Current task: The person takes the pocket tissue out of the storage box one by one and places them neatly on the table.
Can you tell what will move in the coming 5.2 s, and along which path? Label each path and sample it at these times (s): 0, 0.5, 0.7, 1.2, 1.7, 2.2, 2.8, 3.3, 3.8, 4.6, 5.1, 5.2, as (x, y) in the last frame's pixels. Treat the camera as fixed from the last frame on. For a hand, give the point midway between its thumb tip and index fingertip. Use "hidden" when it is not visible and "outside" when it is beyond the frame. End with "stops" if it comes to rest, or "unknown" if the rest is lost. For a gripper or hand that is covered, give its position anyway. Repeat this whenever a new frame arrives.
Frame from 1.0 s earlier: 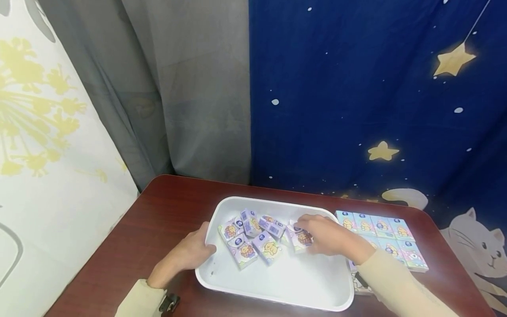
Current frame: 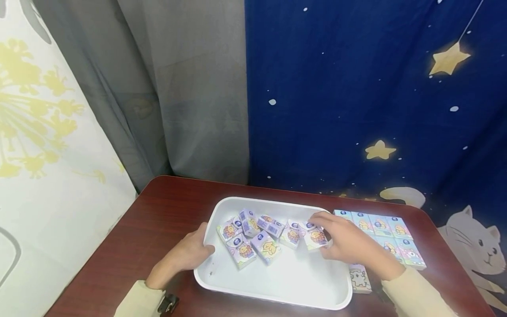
purple tissue pack with orange cartoon: (315, 236) (336, 239) (344, 242) (360, 253) (375, 266) (382, 274) (383, 275) (382, 277) stops
right hand: (312, 236) (331, 241) (338, 245) (355, 257) (371, 270) (376, 281) (377, 281) (377, 281) (375, 283) (369, 269) (337, 244) (327, 239)

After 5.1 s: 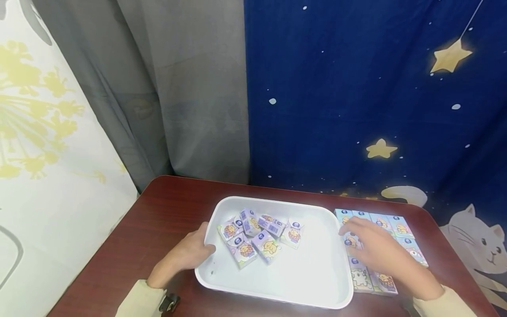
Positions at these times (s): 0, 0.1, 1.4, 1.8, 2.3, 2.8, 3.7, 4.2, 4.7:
purple tissue pack with orange cartoon: (293, 232) (293, 232) (292, 232) (292, 233) (294, 234) (302, 232) (321, 229) (335, 233) (350, 244)
right hand: (338, 243) (328, 238) (287, 238) (287, 234) (295, 233) (301, 232) (320, 230) (332, 234) (346, 245)

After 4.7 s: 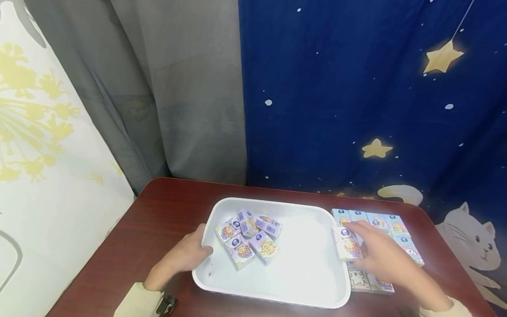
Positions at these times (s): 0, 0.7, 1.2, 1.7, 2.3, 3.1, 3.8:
purple tissue pack with orange cartoon: (347, 243) (369, 257) (386, 268) (403, 275) stops
right hand: (343, 244) (366, 260) (382, 271) (399, 281) (401, 285) (393, 282) (395, 283)

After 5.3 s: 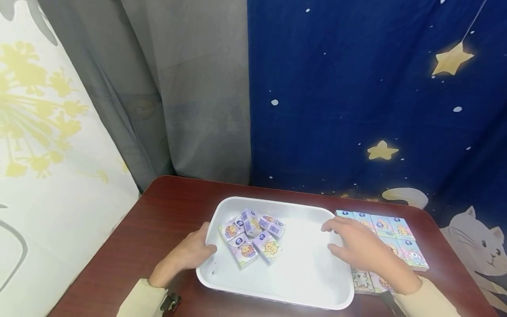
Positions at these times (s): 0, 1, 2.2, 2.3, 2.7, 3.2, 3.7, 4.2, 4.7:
purple tissue pack with orange cartoon: (273, 226) (272, 225) (281, 231) (282, 231) (291, 230) (311, 233) (339, 240) (369, 250) (393, 265)
right hand: (320, 241) (269, 223) (273, 234) (275, 234) (284, 232) (304, 234) (331, 241) (361, 251) (386, 260)

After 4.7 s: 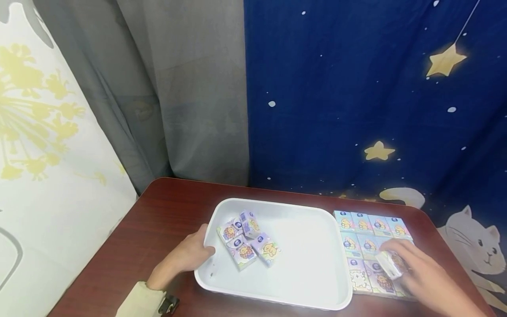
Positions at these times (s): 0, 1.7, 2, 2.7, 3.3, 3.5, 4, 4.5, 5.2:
purple tissue pack with orange cartoon: (391, 264) hidden (429, 288) (423, 283) stops

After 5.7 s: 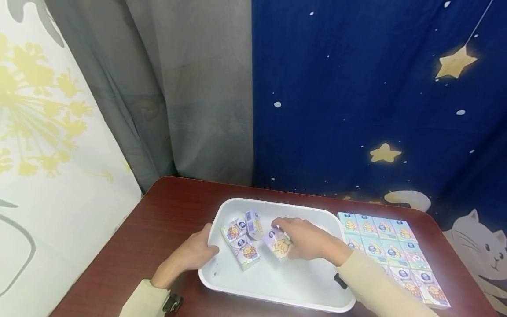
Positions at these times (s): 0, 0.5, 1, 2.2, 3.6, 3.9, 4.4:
purple tissue pack with yellow cartoon: (278, 244) (286, 243) (299, 245) (343, 268) (376, 304) (374, 308) (368, 313)
right hand: (277, 241) (281, 243) (295, 246) (338, 267) (369, 301) (370, 305) (360, 315)

